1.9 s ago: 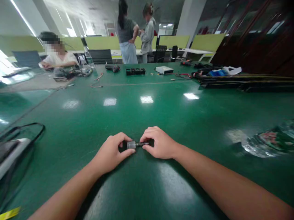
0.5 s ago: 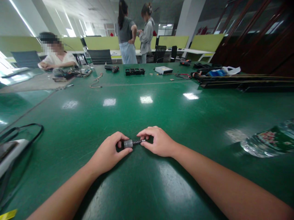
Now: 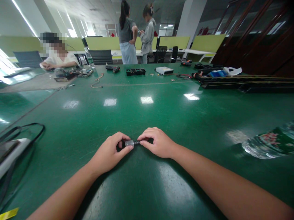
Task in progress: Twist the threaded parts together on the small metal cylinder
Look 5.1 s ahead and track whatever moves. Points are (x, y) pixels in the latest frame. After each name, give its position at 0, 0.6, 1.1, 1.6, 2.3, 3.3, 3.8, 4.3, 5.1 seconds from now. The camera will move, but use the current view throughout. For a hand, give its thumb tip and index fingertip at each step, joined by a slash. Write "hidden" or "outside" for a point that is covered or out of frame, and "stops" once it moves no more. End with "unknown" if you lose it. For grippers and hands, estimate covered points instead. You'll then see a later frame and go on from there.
black coil spring: (138, 142) (140, 145) (140, 145) (140, 144) (140, 144) (148, 137) (150, 136) (138, 142) (138, 143)
right hand: (140, 143)/(138, 143) (140, 149)/(135, 145) (140, 148)/(137, 146) (142, 148)/(138, 146) (144, 146)/(141, 145) (147, 141)/(144, 140) (149, 139)/(145, 139) (145, 143)/(137, 137) (141, 146)/(136, 142)

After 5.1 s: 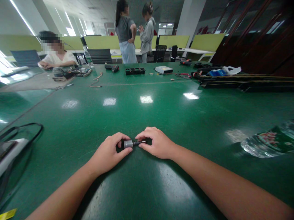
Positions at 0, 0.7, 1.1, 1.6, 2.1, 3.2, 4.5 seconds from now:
black coil spring: (137, 143) (139, 143) (139, 143) (140, 143) (140, 144) (148, 137) (137, 143)
right hand: (140, 145)/(136, 141) (138, 148)/(135, 144) (138, 147)/(135, 145) (140, 147)/(137, 145) (142, 147)/(138, 145) (146, 139)/(145, 139) (140, 145)/(135, 144)

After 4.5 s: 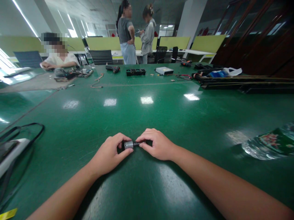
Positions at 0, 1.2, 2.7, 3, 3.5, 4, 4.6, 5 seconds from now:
black coil spring: (137, 144) (140, 145) (149, 135) (149, 135) (137, 141) (137, 142) (138, 143) (139, 145)
left hand: (131, 149)/(131, 144) (133, 150)/(132, 145) (129, 144)/(128, 140) (129, 144)/(127, 139) (130, 146)/(129, 142) (131, 145)/(130, 142) (131, 149)/(130, 144) (133, 152)/(131, 145)
right hand: (141, 146)/(136, 144) (140, 148)/(138, 146) (147, 137)/(146, 137) (147, 138)/(145, 137) (143, 144)/(137, 137) (141, 145)/(137, 140) (140, 146)/(138, 144) (138, 149)/(135, 146)

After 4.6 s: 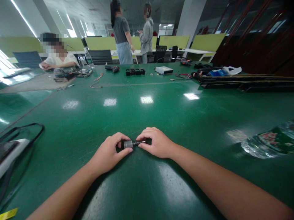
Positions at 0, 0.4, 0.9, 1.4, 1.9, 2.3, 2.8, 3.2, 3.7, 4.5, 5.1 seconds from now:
black coil spring: (137, 143) (139, 145) (139, 144) (138, 144) (138, 145) (143, 143) (148, 138) (137, 145) stops
right hand: (140, 145)/(137, 143) (138, 149)/(134, 145) (138, 148)/(135, 146) (139, 149)/(138, 146) (139, 149)/(138, 146) (142, 146)/(142, 145) (145, 141)/(145, 141) (142, 146)/(135, 140) (139, 146)/(137, 145) (138, 149)/(135, 147) (140, 149)/(137, 147)

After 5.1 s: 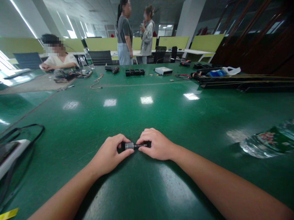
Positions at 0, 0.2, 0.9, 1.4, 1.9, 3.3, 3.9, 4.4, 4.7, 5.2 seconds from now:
black coil spring: (139, 145) (139, 145) (152, 135) (140, 143) (137, 145) (138, 146) (152, 134) (142, 142) (137, 145) (137, 145)
right hand: (140, 149)/(137, 148) (140, 149)/(138, 148) (148, 139)/(148, 139) (143, 146)/(138, 142) (140, 147)/(137, 146) (140, 149)/(137, 147) (148, 137)/(148, 137) (142, 146)/(138, 141) (141, 146)/(137, 142) (139, 148)/(136, 146)

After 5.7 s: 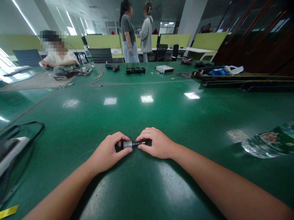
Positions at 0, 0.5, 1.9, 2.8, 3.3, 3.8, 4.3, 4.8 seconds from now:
black coil spring: (137, 144) (137, 143) (138, 143) (149, 138) (139, 141) (137, 143) stops
right hand: (139, 147)/(136, 144) (139, 147)/(136, 144) (138, 147)/(135, 144) (147, 141)/(145, 140) (142, 143)/(140, 140) (140, 146)/(136, 144) (137, 148)/(134, 144) (138, 148)/(136, 146)

